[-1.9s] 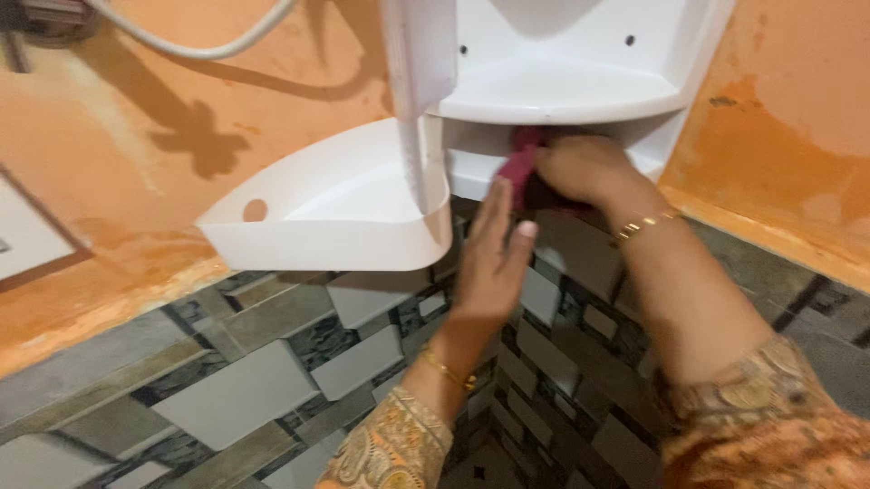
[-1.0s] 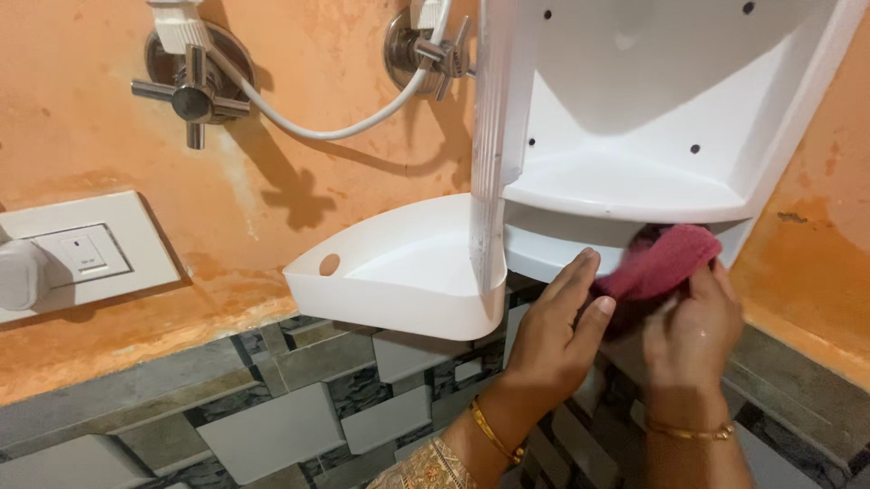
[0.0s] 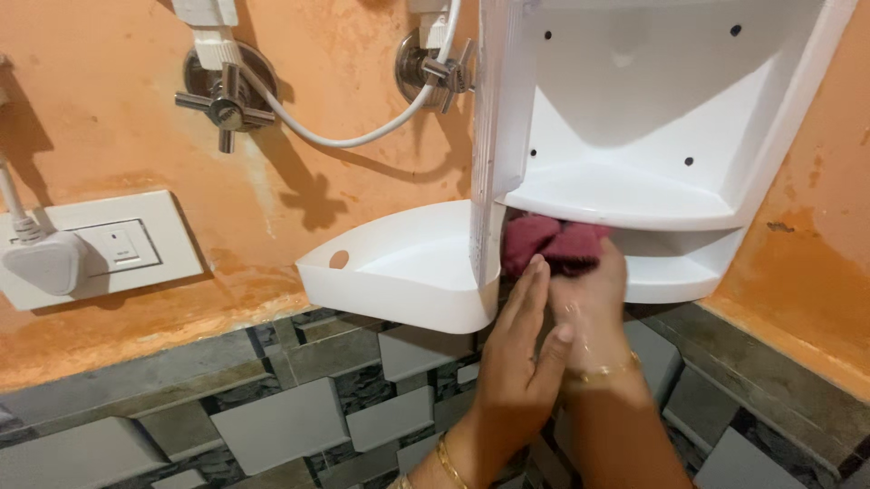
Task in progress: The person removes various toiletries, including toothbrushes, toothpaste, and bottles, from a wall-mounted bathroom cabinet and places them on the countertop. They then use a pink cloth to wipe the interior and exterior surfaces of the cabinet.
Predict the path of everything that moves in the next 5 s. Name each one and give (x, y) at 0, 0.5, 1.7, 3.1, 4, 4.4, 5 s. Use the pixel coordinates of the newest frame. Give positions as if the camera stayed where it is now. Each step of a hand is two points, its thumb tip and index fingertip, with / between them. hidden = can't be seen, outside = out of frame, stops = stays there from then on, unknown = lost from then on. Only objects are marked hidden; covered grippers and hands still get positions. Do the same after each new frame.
pink and maroon cloth: (551, 244) (696, 233) (599, 187) (572, 224) outside (615, 268) (599, 278)
white swivel cabinet drawer: (405, 272) (405, 272) (405, 272) (397, 280) (626, 330) (574, 328) (575, 319)
left hand: (563, 326)/(539, 265) (579, 344)/(571, 286) (559, 335)/(559, 292) (349, 332)/(286, 300) outside/(637, 403) (632, 450)/(557, 362) (644, 395)/(518, 273)
right hand: (590, 232)/(575, 216) (678, 249)/(677, 230) (603, 173)/(608, 187) (573, 237)/(572, 221) outside (643, 267)/(606, 242) (512, 264)/(501, 235)

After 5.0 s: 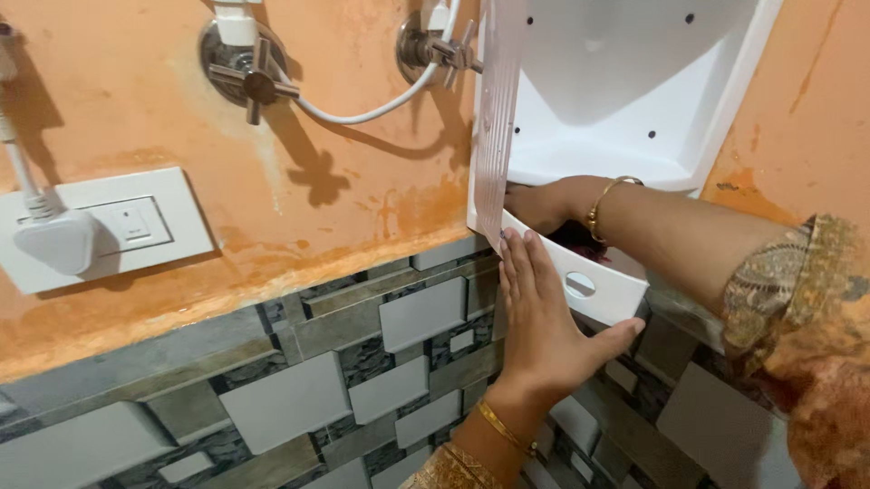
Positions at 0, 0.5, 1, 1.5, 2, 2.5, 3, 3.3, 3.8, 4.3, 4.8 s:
pink and maroon cloth: (582, 243) (582, 262) (601, 252) (699, 190) (591, 232) (539, 219) (666, 207) (584, 220) (508, 226) (615, 233) (772, 223)
white swivel cabinet drawer: (574, 269) (577, 267) (580, 266) (593, 238) (604, 202) stops
ribbed translucent cabinet door: (498, 109) (498, 109) (498, 109) (498, 109) (498, 109) (498, 109) (498, 109) (498, 109) (498, 109) (553, 112) (624, 79)
left hand: (634, 326)/(524, 233) (634, 327)/(523, 236) (640, 322)/(527, 235) (629, 302)/(545, 229) (531, 275)/(497, 229) (477, 284)/(450, 246) (533, 275)/(512, 231) (517, 254)/(489, 217) (470, 247)/(441, 207) (556, 233)/(516, 166) (659, 219)/(632, 156)
right hand: (505, 235)/(492, 211) (573, 290)/(538, 257) (544, 254)/(534, 243) (706, 202)/(676, 182) (568, 261)/(568, 243) (480, 235)/(469, 218) (658, 217)/(667, 217) (534, 236)/(544, 233) (477, 237)/(472, 201) (602, 248)/(606, 251) (752, 238)/(768, 221)

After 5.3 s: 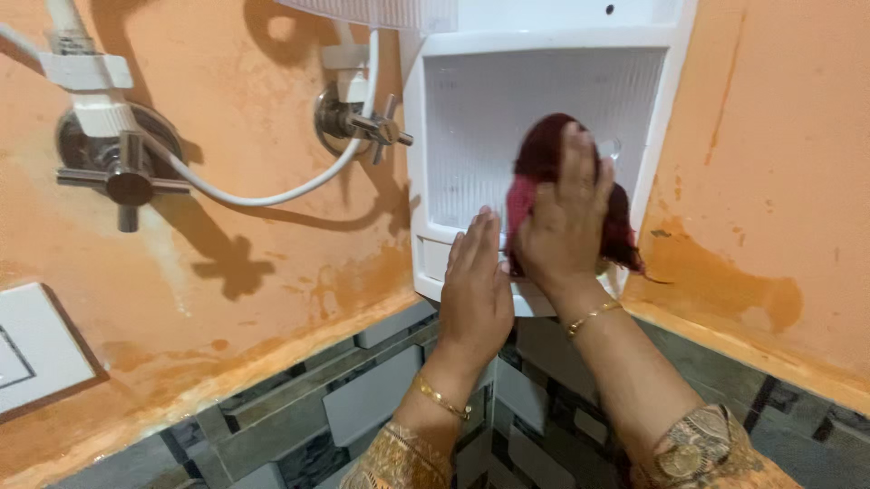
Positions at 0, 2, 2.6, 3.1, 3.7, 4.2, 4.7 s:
pink and maroon cloth: (557, 183) (562, 11) (530, 279) outside outside outside outside
ribbed translucent cabinet door: (370, 14) (370, 14) outside outside outside outside outside
left hand: (499, 268)/(490, 214) (349, 120)/(287, 69) outside outside outside (637, 72)/(608, 25) (499, 125)/(502, 75)
right hand: (530, 195)/(537, 190) outside (533, 253)/(514, 248) outside outside outside outside

